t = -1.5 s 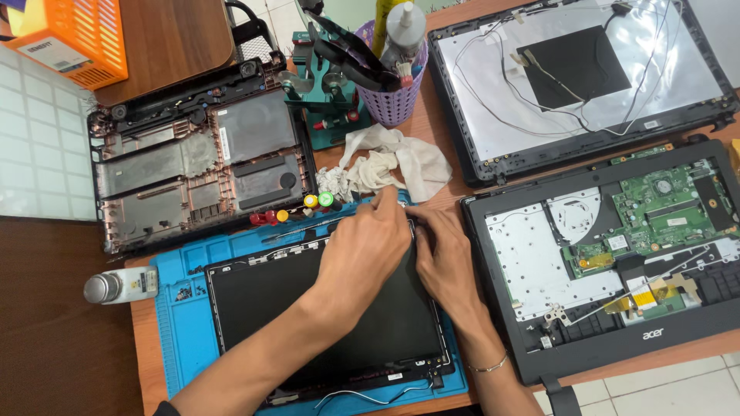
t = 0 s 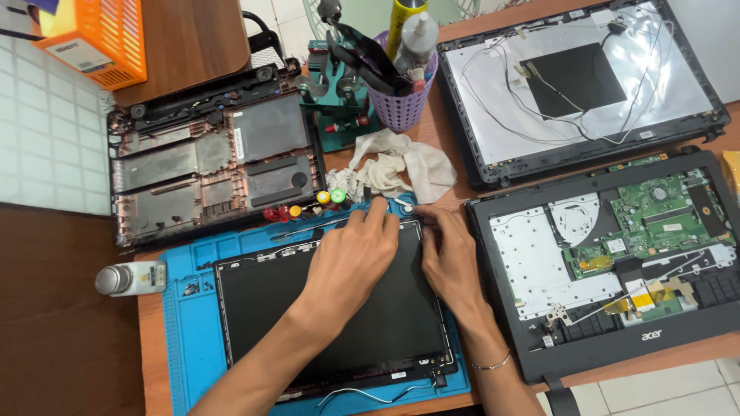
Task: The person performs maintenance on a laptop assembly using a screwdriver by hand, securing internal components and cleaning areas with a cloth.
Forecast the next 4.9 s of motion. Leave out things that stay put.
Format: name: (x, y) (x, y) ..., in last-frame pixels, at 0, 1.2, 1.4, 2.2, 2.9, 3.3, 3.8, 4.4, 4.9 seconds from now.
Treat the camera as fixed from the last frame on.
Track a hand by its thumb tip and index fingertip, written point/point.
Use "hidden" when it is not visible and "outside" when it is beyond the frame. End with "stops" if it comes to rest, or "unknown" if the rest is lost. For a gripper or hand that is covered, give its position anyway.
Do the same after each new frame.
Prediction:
lime-green screwdriver with black cap: hidden (148, 337) (118, 351) (115, 338) (120, 346) (149, 345) (172, 343) (197, 349) (251, 355)
left hand: (363, 249)/(376, 232) (148, 341)/(144, 337) (114, 359)/(113, 347) (109, 345)/(112, 344) (109, 355)/(112, 350) (140, 356)/(138, 349) (160, 355)/(158, 348) (183, 358)/(181, 351) (241, 366)/(240, 354)
right hand: (427, 228)/(420, 207) (266, 307)/(255, 281) (234, 319)/(227, 289) (203, 326)/(195, 299) (206, 322)/(199, 300) (220, 319)/(224, 302) (237, 315)/(237, 307) (257, 320)/(258, 313) (309, 334)/(304, 319)

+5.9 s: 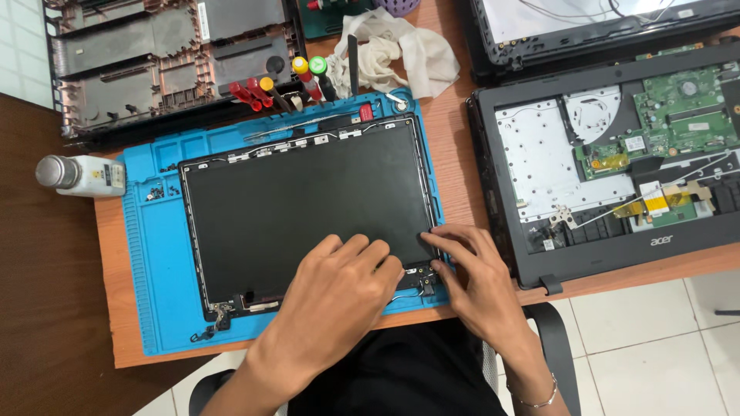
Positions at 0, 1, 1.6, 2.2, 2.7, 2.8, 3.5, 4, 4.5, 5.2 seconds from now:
left hand: (387, 276)/(377, 283) (385, 285)/(397, 271) (407, 283)/(403, 280) (390, 283)/(388, 282) (393, 275)/(383, 283) (407, 286)/(404, 273) (401, 286)/(397, 280) (399, 284)/(390, 286) (402, 283)/(396, 278) (403, 286)/(397, 277)

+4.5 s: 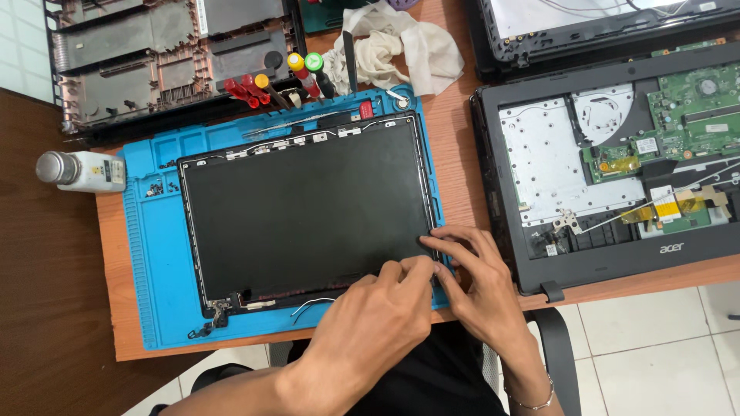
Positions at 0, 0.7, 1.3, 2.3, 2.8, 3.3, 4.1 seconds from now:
lime-green screwdriver with black cap: hidden hidden hidden (298, 186) (283, 98) (343, 74) hidden
left hand: (399, 287)/(392, 281) (400, 289)/(393, 280) (418, 294)/(395, 278) (311, 199)/(295, 183) (301, 110)/(283, 87) (352, 92)/(344, 59) (375, 61)/(364, 33)
right hand: (437, 268)/(424, 239) (436, 269)/(424, 240) (436, 266)/(424, 238) (398, 207)/(395, 188) (380, 162)/(379, 143) (397, 140)/(396, 122) (398, 141)/(397, 121)

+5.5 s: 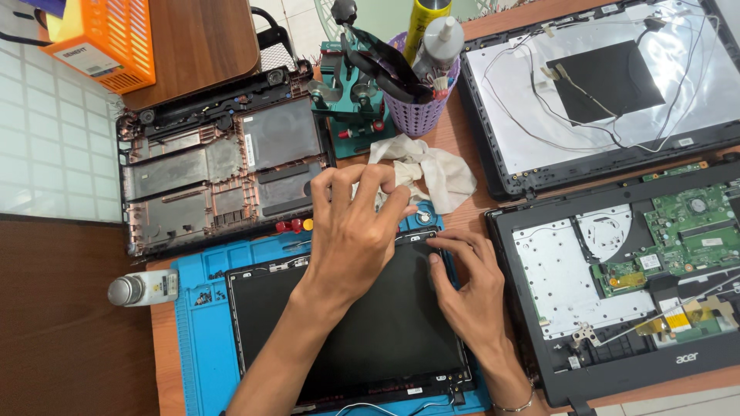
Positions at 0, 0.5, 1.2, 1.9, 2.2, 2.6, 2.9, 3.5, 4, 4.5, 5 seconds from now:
left hand: (414, 206)/(402, 194) (414, 209)/(402, 192) (415, 205)/(405, 190) (381, 203)/(374, 201) (380, 202)/(372, 200) (382, 204)/(372, 198) (384, 205)/(377, 201) (346, 229)/(339, 225) (229, 293)/(239, 281) (224, 337)/(224, 331) (230, 338)/(229, 330)

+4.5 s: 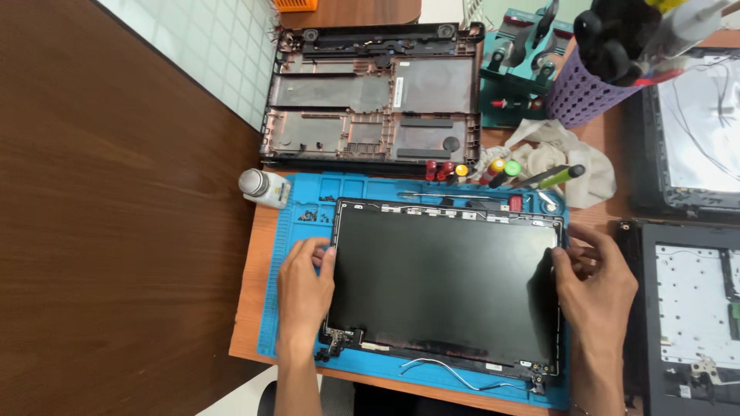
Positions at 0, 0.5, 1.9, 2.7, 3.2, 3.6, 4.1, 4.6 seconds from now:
lime-green screwdriver with black cap: (555, 178) (555, 178) (555, 178) (570, 189) (451, 229) (348, 268) (296, 268) (249, 220)
left hand: (331, 249)/(327, 245) (334, 252)/(330, 246) (406, 205)/(407, 194) (394, 213)/(393, 202) (357, 227)/(361, 214) (346, 279)/(340, 260) (282, 270)/(288, 263) (236, 223)/(240, 217)
right hand: (557, 249)/(574, 229) (553, 250)/(575, 227) (537, 190)/(549, 186) (546, 194)/(552, 185) (456, 248)/(463, 238) (366, 275)/(368, 262) (344, 263)/(347, 256) (349, 245)/(349, 233)

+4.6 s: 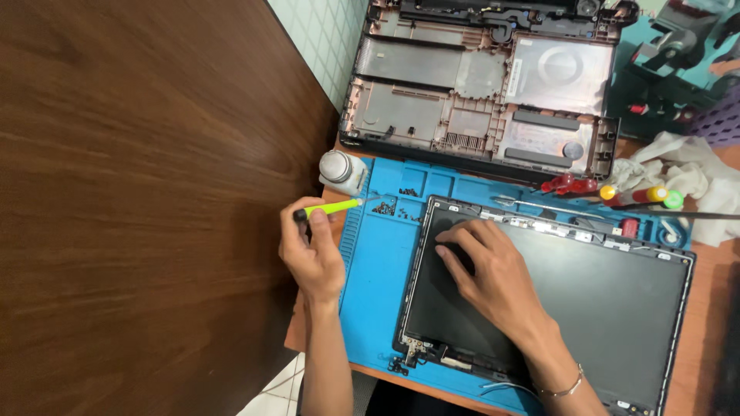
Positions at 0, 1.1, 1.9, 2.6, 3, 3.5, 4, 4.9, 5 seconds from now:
lime-green screwdriver with black cap: (331, 208) (362, 221) (380, 227) (406, 198) (416, 193) (432, 193) hidden hidden hidden
left hand: (317, 210)/(319, 202) (340, 218)/(348, 213) (361, 223)/(369, 219) (406, 199)/(398, 190) (417, 194)/(409, 186) (435, 196)/(427, 186) (442, 193)/(425, 190) (445, 200)/(436, 193) (446, 196)/(429, 193)
right hand: (441, 254)/(443, 241) (439, 248)/(443, 223) (442, 248)/(447, 241) (445, 245)/(456, 216) (447, 246)/(456, 218) (448, 244)/(458, 218) (452, 241)/(457, 218) stops

